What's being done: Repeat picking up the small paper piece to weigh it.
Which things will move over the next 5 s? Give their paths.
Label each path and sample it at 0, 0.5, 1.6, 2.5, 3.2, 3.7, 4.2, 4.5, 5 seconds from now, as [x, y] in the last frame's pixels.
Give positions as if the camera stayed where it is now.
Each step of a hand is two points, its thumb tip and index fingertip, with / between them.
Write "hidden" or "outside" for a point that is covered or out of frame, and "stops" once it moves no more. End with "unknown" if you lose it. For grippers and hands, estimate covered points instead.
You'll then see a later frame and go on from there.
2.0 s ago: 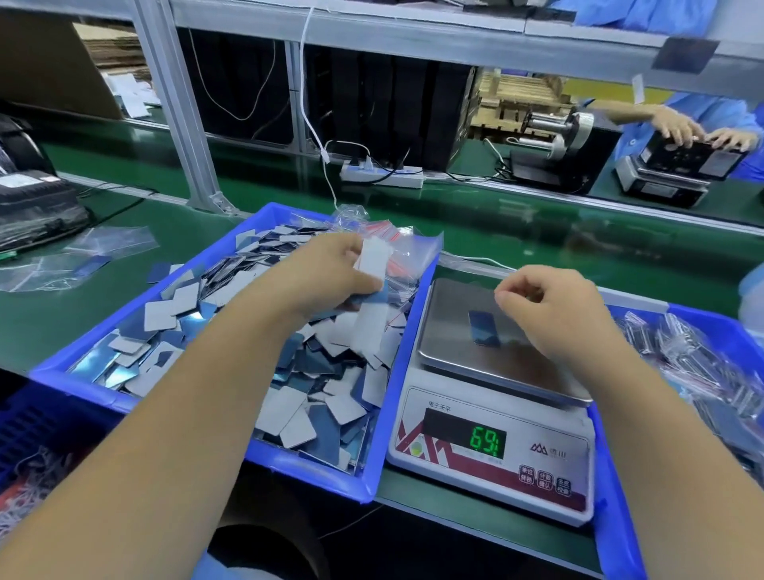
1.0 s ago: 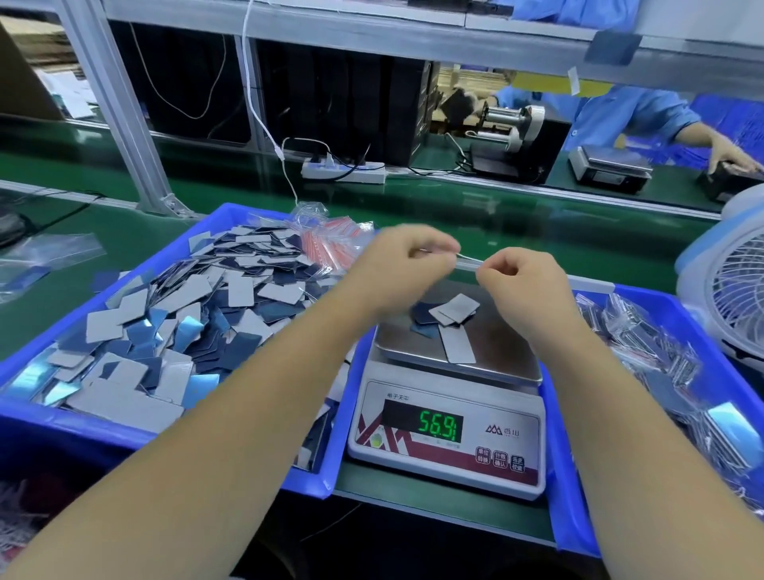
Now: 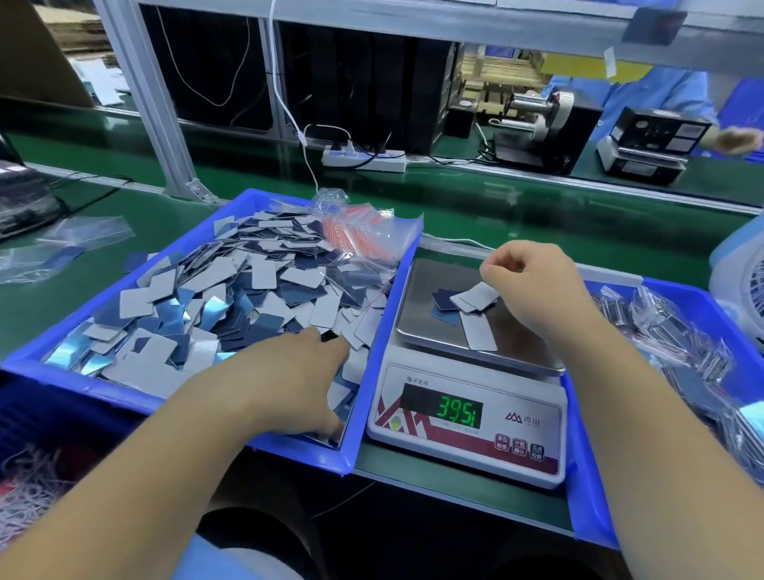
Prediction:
left hand: [340, 425]/[342, 364] [340, 415]/[363, 376] [357, 332]/[369, 330] [352, 302]/[362, 296] [479, 278]/[475, 275] [362, 340]/[346, 336] [378, 283]/[379, 280] [484, 298]/[480, 289] [357, 357]/[328, 346]
right hand: [489, 267]/[481, 277] [485, 267]/[479, 278] [480, 272]/[475, 285] [483, 271]/[478, 284] [516, 265]/[509, 276] [508, 267]/[501, 280] [508, 268]/[497, 279] [508, 269]/[497, 280] [499, 269]/[492, 281]

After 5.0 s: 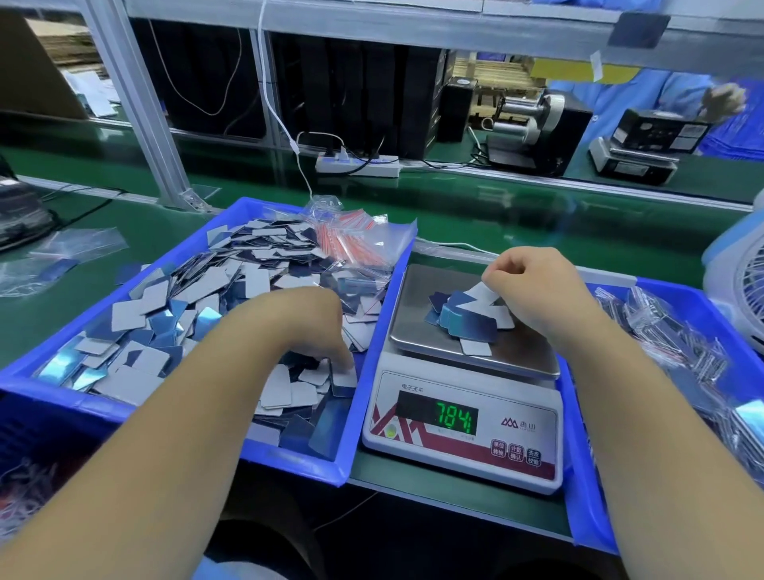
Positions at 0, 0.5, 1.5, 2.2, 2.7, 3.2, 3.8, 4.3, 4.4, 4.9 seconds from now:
stack of small blue and white paper pieces: [469, 318] [469, 318] [472, 307] [483, 289] [487, 290] [480, 299] [460, 301] [487, 298] [486, 297] [496, 293]
left hand: [352, 364]/[323, 355] [360, 335]/[354, 336] [479, 339]/[439, 304] [486, 331]/[475, 277] [484, 312]/[493, 269] [476, 276]/[485, 274] [427, 308]/[419, 293] [455, 300]/[474, 289] [453, 299]/[479, 281] [467, 316]/[467, 276]
right hand: [492, 273]/[485, 285] [490, 274]/[482, 287] [465, 324]/[485, 310] [479, 313]/[478, 279] [476, 315]/[481, 292] [472, 314]/[478, 294] [457, 313]/[451, 292] [480, 315]/[484, 300] [478, 313]/[483, 299] [482, 312]/[496, 294]

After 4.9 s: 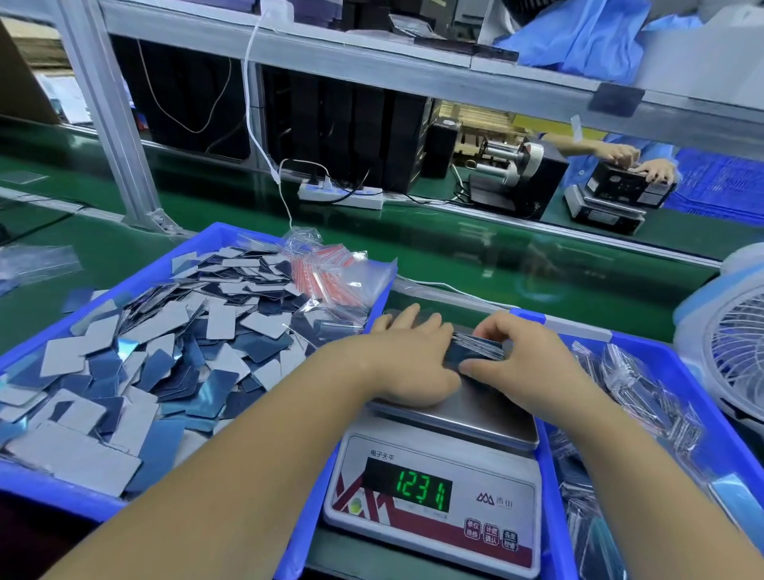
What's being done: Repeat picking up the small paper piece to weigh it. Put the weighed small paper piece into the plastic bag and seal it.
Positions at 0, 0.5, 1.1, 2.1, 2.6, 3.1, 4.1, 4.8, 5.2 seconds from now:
stack of small blue and white paper pieces: [475, 349] [470, 353] [465, 345] [489, 348] [467, 353] [467, 353] [512, 296] [513, 296] [491, 308]
small clear zip bag: hidden hidden hidden hidden hidden [354, 312] [461, 275] [477, 283] [455, 287]
left hand: [444, 371]/[446, 325] [444, 365]/[448, 323] [451, 305]/[423, 330] [473, 359]/[474, 309] [340, 352]/[333, 333] [327, 321]/[323, 325] [442, 285]/[463, 274] [462, 303]/[474, 276] [459, 344]/[467, 335]
right hand: [460, 368]/[475, 350] [456, 368]/[451, 352] [460, 364]/[458, 328] [476, 358]/[459, 338] [463, 361]/[453, 346] [461, 358]/[454, 345] [505, 300]/[505, 294] [507, 305]/[500, 296] [487, 326]/[469, 310]

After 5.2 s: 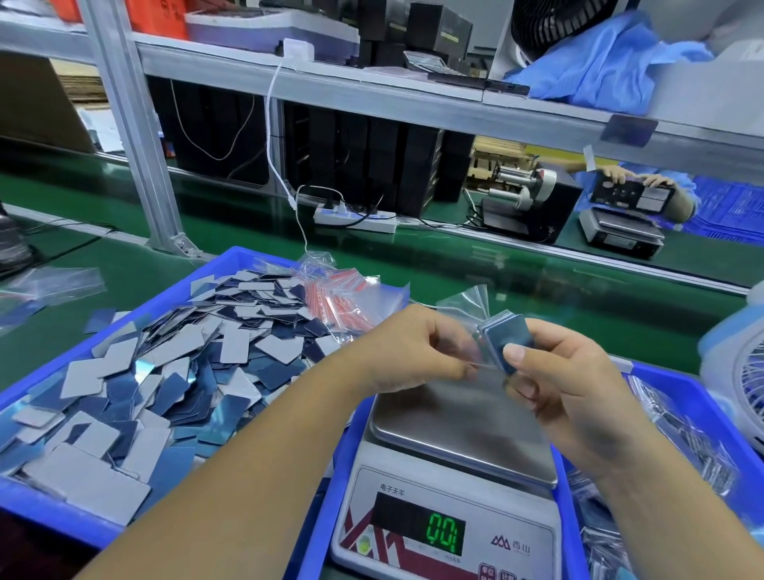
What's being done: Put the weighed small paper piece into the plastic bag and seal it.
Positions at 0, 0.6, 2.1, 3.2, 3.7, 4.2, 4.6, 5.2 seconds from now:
stack of small blue and white paper pieces: [505, 340] [503, 346] [487, 347] [482, 336] [478, 311] [474, 322] [475, 352] [474, 372]
small clear zip bag: [468, 317] [459, 328] [444, 311] [462, 305] [470, 294] [479, 316] [478, 344] [475, 363]
left hand: [473, 375]/[481, 365] [467, 374]/[480, 370] [470, 298]/[473, 328] [482, 346]/[488, 337] [506, 344]/[490, 331] [514, 356]/[518, 338] [485, 354]/[493, 331] [467, 338]/[464, 337]
right hand: [502, 358]/[483, 341] [501, 365]/[482, 346] [474, 355]/[477, 336] [473, 363]/[493, 324] [493, 345]/[507, 337] [508, 327]/[511, 335] [495, 343]/[500, 338] [499, 344]/[517, 321]

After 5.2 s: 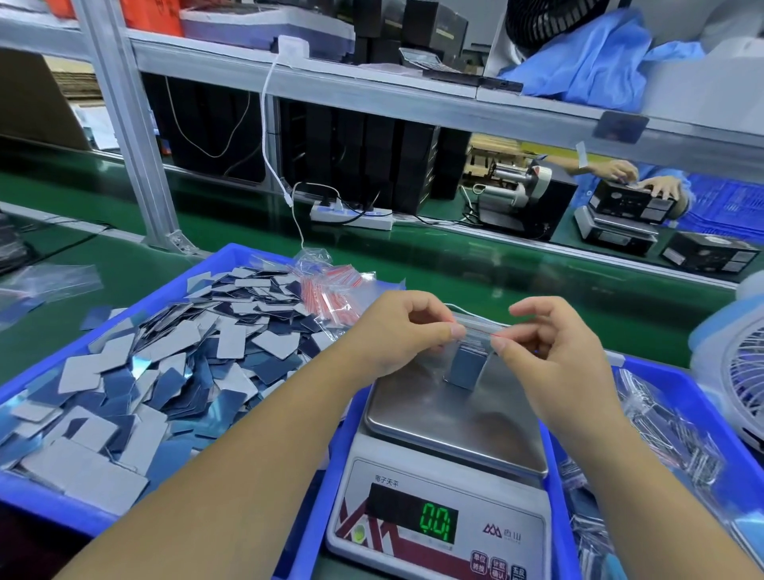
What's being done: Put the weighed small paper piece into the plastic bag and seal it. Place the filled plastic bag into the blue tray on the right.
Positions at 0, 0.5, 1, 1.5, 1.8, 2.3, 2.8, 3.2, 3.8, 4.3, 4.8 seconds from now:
stack of small blue and white paper pieces: [467, 365] [464, 373] [461, 377] [514, 362] [478, 383] [468, 381] [467, 380] [457, 381] [528, 395] [579, 402] hidden
small clear zip bag: [468, 356] [464, 364] [463, 370] [513, 350] [477, 373] [468, 377] [467, 378] [455, 378] [527, 393] [579, 396] hidden
left hand: [460, 332]/[457, 331] [470, 342]/[461, 339] [475, 345]/[471, 347] [422, 309]/[423, 314] [449, 321]/[457, 339] [449, 314]/[441, 345] [451, 316]/[440, 351] [455, 326]/[444, 352] [552, 347]/[546, 374] [553, 354]/[543, 379] [383, 295]/[377, 331]
right hand: [491, 338]/[508, 314] [484, 345]/[498, 326] [474, 347]/[497, 332] [527, 332]/[571, 330] [494, 347]/[521, 339] [491, 351]/[490, 355] [488, 355]/[486, 364] [419, 392]/[456, 373] [516, 399]/[512, 384] [623, 409]/[591, 383] [440, 355]/[425, 353]

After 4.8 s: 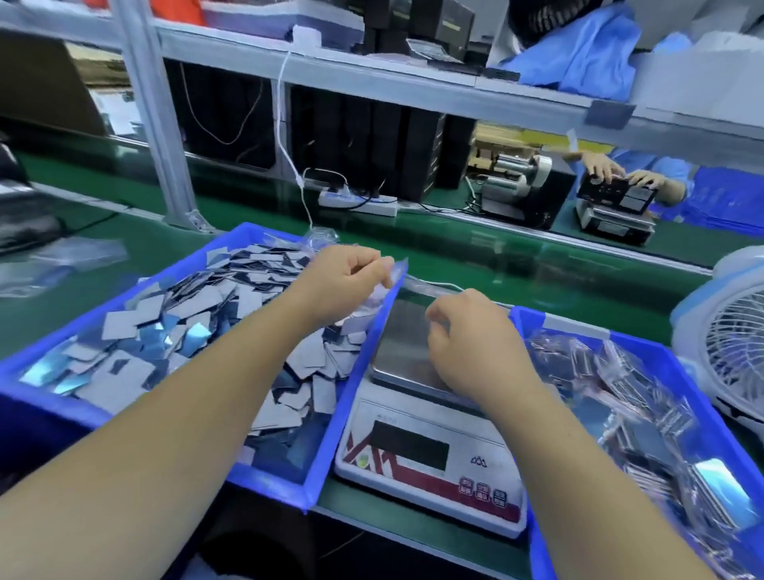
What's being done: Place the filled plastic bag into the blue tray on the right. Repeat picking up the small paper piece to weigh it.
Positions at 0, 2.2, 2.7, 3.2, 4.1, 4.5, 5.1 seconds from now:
left hand: [389, 261]/[384, 292] [288, 241]/[282, 286] [276, 233]/[279, 279] [273, 239]/[276, 284] [289, 243]/[290, 285] [278, 240]/[281, 280] [307, 303]/[302, 300]

